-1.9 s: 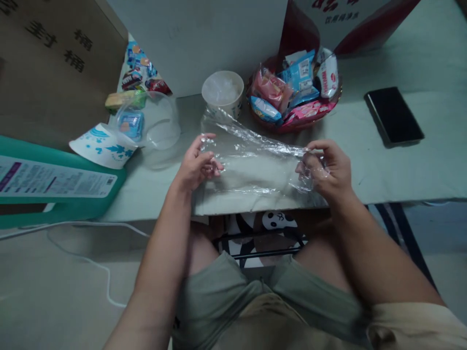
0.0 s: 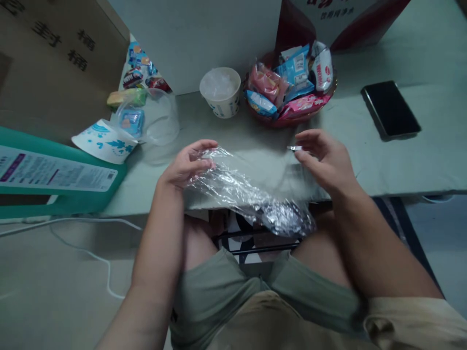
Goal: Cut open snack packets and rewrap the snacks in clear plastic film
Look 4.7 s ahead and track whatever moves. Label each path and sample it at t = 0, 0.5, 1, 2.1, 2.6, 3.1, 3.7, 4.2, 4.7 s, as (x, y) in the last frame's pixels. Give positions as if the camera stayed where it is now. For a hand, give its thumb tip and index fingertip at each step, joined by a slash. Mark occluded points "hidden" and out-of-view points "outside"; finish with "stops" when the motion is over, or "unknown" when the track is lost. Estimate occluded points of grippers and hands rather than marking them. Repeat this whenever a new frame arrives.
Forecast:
clear plastic film sheet: (248, 193) (250, 168) (256, 160) (255, 154) (255, 166) (244, 158) (254, 161) (259, 158) (255, 163)
left hand: (214, 165)/(215, 146) (208, 137)/(244, 144) (241, 162)/(248, 161) (242, 160)/(245, 154) (230, 146)/(238, 162) (226, 142)/(220, 145) (241, 159)/(240, 147) (236, 155)/(245, 149) (239, 158)/(235, 150)
right hand: (288, 157)/(291, 141) (254, 166)/(259, 169) (267, 152)/(268, 152) (266, 159)/(260, 152) (281, 165)/(265, 157) (265, 177)/(259, 181) (259, 162)/(266, 160) (267, 156)/(266, 149) (273, 152)/(273, 148)

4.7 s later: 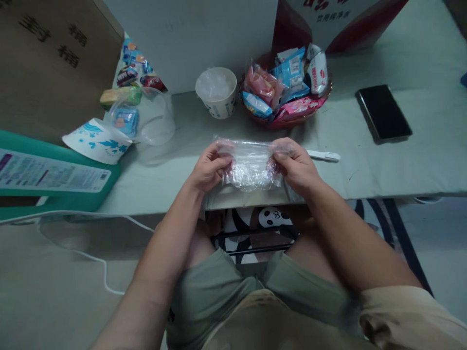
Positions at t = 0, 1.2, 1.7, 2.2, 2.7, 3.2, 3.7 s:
clear plastic film sheet: (250, 165) (212, 126) hidden hidden hidden hidden hidden
white printed paper cup: (216, 91) (216, 91) (215, 87) (221, 77) (267, 26) (360, 3) outside
red basket of snacks: (286, 87) (286, 87) (279, 90) (277, 88) (338, 64) outside (458, 42)
left hand: (234, 160)/(231, 152) (214, 119)/(203, 119) (207, 93)/(203, 92) (219, 85)/(219, 90) (260, 52)/(260, 44) unknown
right hand: (269, 154)/(269, 150) (294, 128)/(286, 131) (310, 101)/(314, 101) (304, 97)/(292, 110) (353, 100)/(345, 99) outside (457, 75)/(450, 74)

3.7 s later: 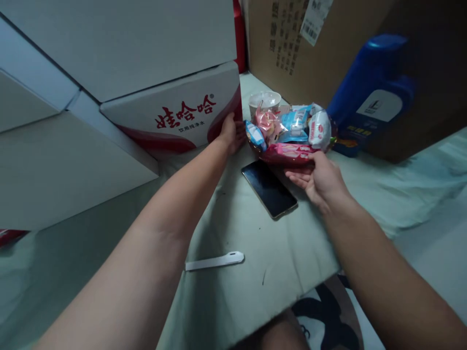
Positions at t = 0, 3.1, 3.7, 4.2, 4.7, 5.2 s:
red basket of snacks: (290, 135) hidden hidden hidden hidden (145, 184)
white paper bowl with blue pattern: outside outside outside outside outside (64, 276)
clear plastic bowl: outside outside outside outside (31, 286) (149, 219)
right hand: (306, 156)/(301, 156) outside outside outside (31, 330)/(44, 321) (149, 262)/(141, 243)

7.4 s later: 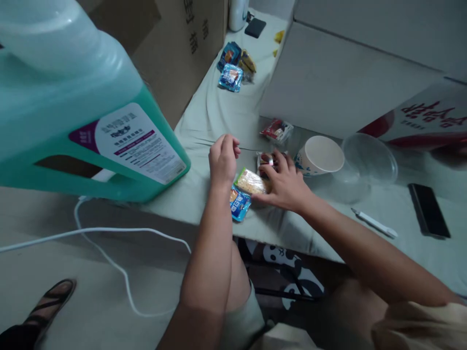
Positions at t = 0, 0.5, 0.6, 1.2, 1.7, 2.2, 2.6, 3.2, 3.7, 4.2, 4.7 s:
green-edged cracker packet: (252, 182) (263, 191) (262, 190) (267, 190) (337, 203) (364, 207) (356, 193) (359, 202) (338, 193) (343, 199) (347, 197)
blue biscuit packet: (239, 203) (235, 209) (235, 209) (239, 197) (247, 174) stops
dark brown snack packet: (267, 161) (272, 166) (272, 165) (284, 166) stops
white utility knife: (375, 224) (375, 224) (375, 224) (375, 224) (375, 224) (375, 224) (375, 224) (375, 224) (367, 214) (368, 205) (360, 224)
clear plastic film sheet: hidden hidden hidden hidden (325, 207) (366, 207) (361, 199) (358, 204) (343, 196) (345, 203) (348, 199)
left hand: (231, 133)/(239, 146) (242, 151)/(243, 153) (245, 172)/(245, 164) (241, 190)/(243, 174) (236, 152)/(240, 150) (367, 208)/(365, 201) (372, 222)/(362, 195) (365, 223)/(363, 193) (337, 201)/(343, 189) (347, 207)/(344, 190) (351, 204)/(336, 188)
right hand: (251, 196)/(260, 170) (268, 205)/(260, 176) (268, 204)/(260, 176) (273, 204)/(270, 184) (339, 204)/(331, 191) (383, 206)/(360, 198) (379, 195)/(355, 188) (354, 209)/(354, 196) (379, 218)/(376, 204) (377, 213)/(363, 217) (363, 231)/(366, 245)

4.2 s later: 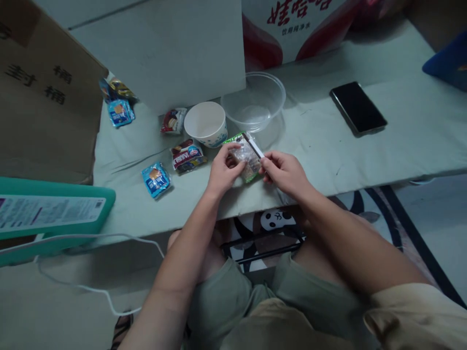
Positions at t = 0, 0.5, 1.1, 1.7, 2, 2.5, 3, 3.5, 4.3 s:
green-edged cracker packet: (244, 157) (238, 156) (255, 179) (257, 160) (258, 157) (257, 159) (254, 161) (249, 163) (258, 160)
white utility knife: (258, 153) (267, 173) (296, 146) (302, 147) stops
clear plastic film sheet: (246, 160) (240, 157) (250, 171) (244, 159) (246, 156) (255, 175) (247, 185) (236, 183) (236, 190)
left hand: (247, 164)/(240, 149) (241, 161)/(226, 153) (238, 169)/(224, 155) (195, 164)/(193, 160) (215, 160)/(210, 149) (216, 168)/(216, 167) (223, 198)/(223, 197) (208, 161)/(203, 172) (213, 170)/(207, 175)
right hand: (257, 159)/(258, 167) (265, 179)/(278, 190) (303, 147)/(298, 133) (301, 158)/(291, 159) (280, 161)/(279, 147) (283, 194)/(278, 197) (277, 172)/(267, 169) (258, 173)/(242, 168) (256, 167)/(251, 149)

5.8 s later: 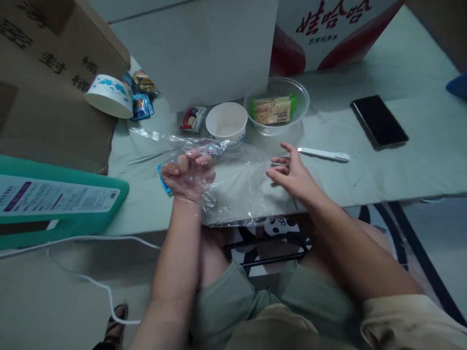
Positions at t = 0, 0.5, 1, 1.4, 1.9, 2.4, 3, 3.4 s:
clear plastic film sheet: (215, 180) (234, 177) (252, 174) (259, 168) (261, 172) (249, 176) (267, 178) (266, 161)
right hand: (264, 170)/(277, 145) (245, 186)/(250, 166) (302, 151)/(305, 147) (318, 149)/(320, 135) (332, 143)/(327, 147) (309, 151)/(318, 134) (262, 177)/(266, 176) (277, 163)/(276, 151)

